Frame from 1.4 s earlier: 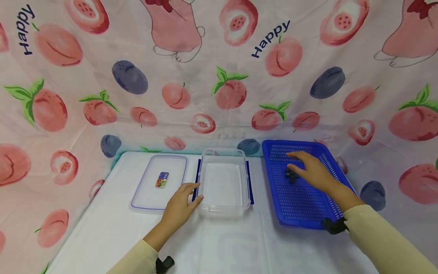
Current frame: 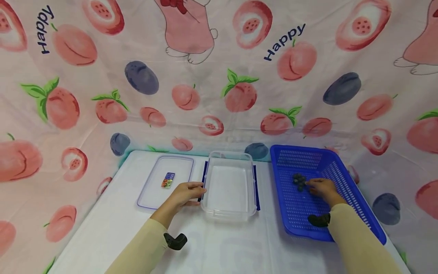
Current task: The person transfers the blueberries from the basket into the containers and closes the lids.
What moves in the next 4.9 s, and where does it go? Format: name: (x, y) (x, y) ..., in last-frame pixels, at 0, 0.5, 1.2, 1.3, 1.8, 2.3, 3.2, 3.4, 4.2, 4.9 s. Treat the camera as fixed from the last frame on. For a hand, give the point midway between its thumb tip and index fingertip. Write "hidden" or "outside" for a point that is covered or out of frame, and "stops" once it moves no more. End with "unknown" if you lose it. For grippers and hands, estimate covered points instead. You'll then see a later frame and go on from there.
dark blueberry: (305, 183) (305, 183) (305, 183) (304, 183) (305, 182) (310, 181) (292, 172) (285, 171) (258, 171) (236, 168)
right hand: (309, 183) (308, 183) (307, 183) (307, 183) (307, 182) (312, 179) (294, 170) (287, 170) (260, 170) (239, 166)

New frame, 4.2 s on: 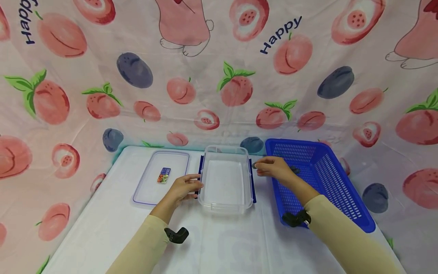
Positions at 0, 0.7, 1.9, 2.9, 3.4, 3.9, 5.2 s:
dark blueberry: (254, 165) (232, 162) (221, 176) (207, 186) stops
right hand: (256, 164) (235, 161) (222, 174) (249, 147) (297, 156) (302, 175) (300, 181)

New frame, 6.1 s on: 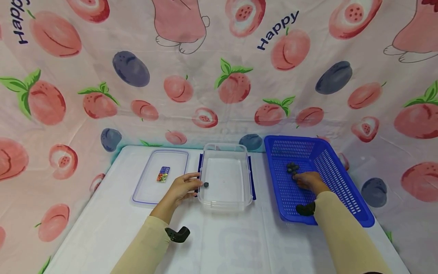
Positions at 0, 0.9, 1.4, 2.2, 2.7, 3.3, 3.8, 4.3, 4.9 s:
dark blueberry: (294, 177) (293, 174) (283, 168) (264, 162) (249, 165) (231, 168) (221, 170) (220, 176) (221, 179)
right hand: (298, 178) (294, 175) (284, 169) (266, 163) (251, 165) (233, 168) (224, 171) (222, 177) (223, 180)

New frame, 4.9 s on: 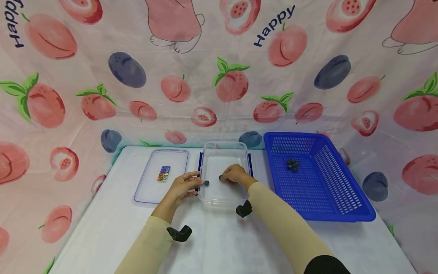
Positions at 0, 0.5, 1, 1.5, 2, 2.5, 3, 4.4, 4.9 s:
dark blueberry: (295, 169) (295, 169) (295, 169) (295, 169) (295, 169) (293, 169) (294, 170) (288, 167) (278, 164)
right hand: (223, 178) (225, 162) (277, 141) (302, 156) (300, 167) (297, 169) (296, 171) (288, 167) (279, 164)

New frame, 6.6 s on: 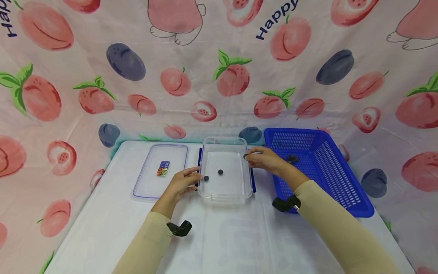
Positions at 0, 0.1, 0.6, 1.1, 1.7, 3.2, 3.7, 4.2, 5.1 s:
dark blueberry: (246, 156) (243, 156) (228, 158) (224, 159) (222, 168) (229, 169) stops
right hand: (247, 157) (244, 157) (230, 159) (225, 160) (223, 168) (237, 148) (290, 135) unknown

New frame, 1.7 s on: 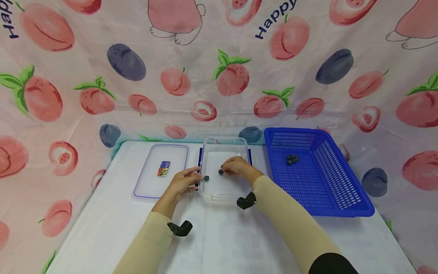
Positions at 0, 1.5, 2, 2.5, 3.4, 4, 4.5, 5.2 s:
right hand: (223, 168) (237, 147) (290, 134) unknown

